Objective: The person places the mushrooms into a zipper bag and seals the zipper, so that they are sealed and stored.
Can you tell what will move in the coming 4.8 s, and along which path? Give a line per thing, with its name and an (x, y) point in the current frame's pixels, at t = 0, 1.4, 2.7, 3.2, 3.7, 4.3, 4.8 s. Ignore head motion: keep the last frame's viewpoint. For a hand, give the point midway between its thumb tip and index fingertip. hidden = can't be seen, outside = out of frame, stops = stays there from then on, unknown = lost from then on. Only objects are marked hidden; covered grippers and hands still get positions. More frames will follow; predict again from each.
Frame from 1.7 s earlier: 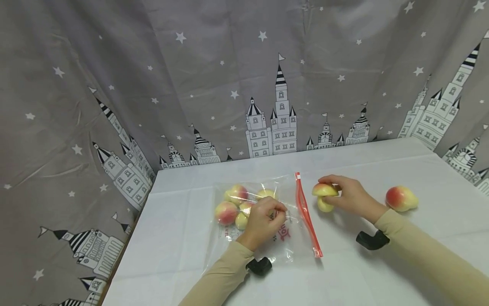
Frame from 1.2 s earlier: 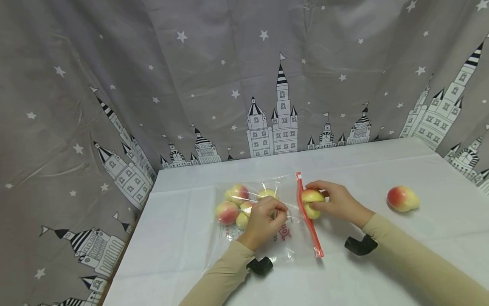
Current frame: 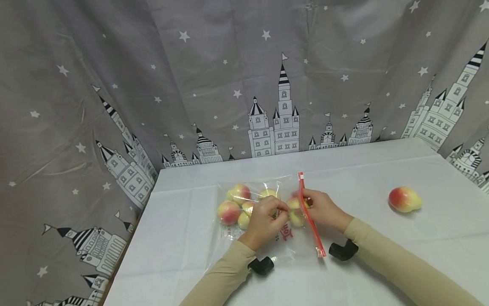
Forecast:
yellow and red toy mushroom: (297, 212) (283, 217) hidden (277, 215) stops
right hand: (284, 203) (269, 208) unknown

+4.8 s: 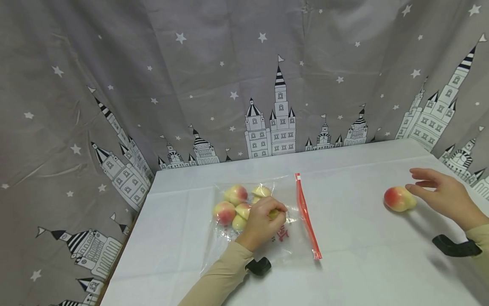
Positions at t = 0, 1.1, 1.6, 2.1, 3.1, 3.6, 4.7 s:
yellow and red toy mushroom: (400, 199) (398, 199) (396, 198) (394, 198) (346, 197) (324, 202) (301, 207)
right hand: (398, 178) (390, 189) (385, 191) (382, 190) (332, 192) (309, 197) (286, 205)

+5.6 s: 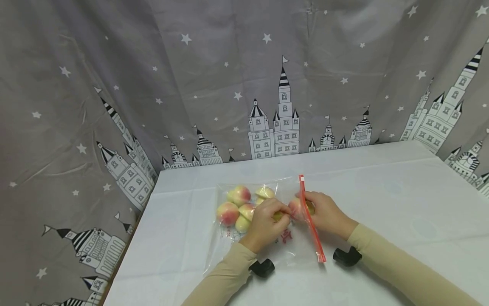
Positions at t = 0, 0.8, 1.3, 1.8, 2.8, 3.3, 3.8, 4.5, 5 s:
yellow and red toy mushroom: (300, 210) (296, 212) (294, 215) (293, 215) (289, 219) (288, 219) (287, 219) stops
right hand: (286, 204) (282, 209) (280, 210) (278, 210) (271, 215) unknown

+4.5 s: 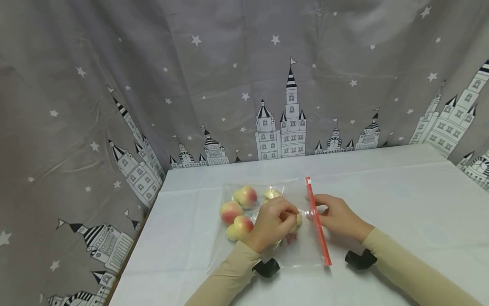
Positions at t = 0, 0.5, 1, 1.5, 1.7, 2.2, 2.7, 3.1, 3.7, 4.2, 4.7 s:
left hand: (285, 214) (287, 215) (291, 216) (297, 205) (298, 191) (301, 193) (297, 197) stops
right hand: (297, 207) (324, 201) (330, 201) (334, 198) (332, 194) (323, 188) (318, 187) (308, 186) (301, 186) stops

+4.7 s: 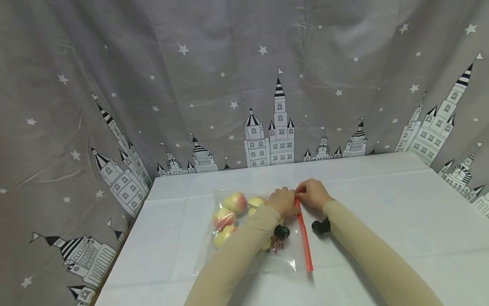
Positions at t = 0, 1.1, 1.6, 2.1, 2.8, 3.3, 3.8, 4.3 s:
right hand: (288, 194) (288, 196) (290, 200) (292, 207) (293, 217) (294, 228) (296, 240) (298, 251)

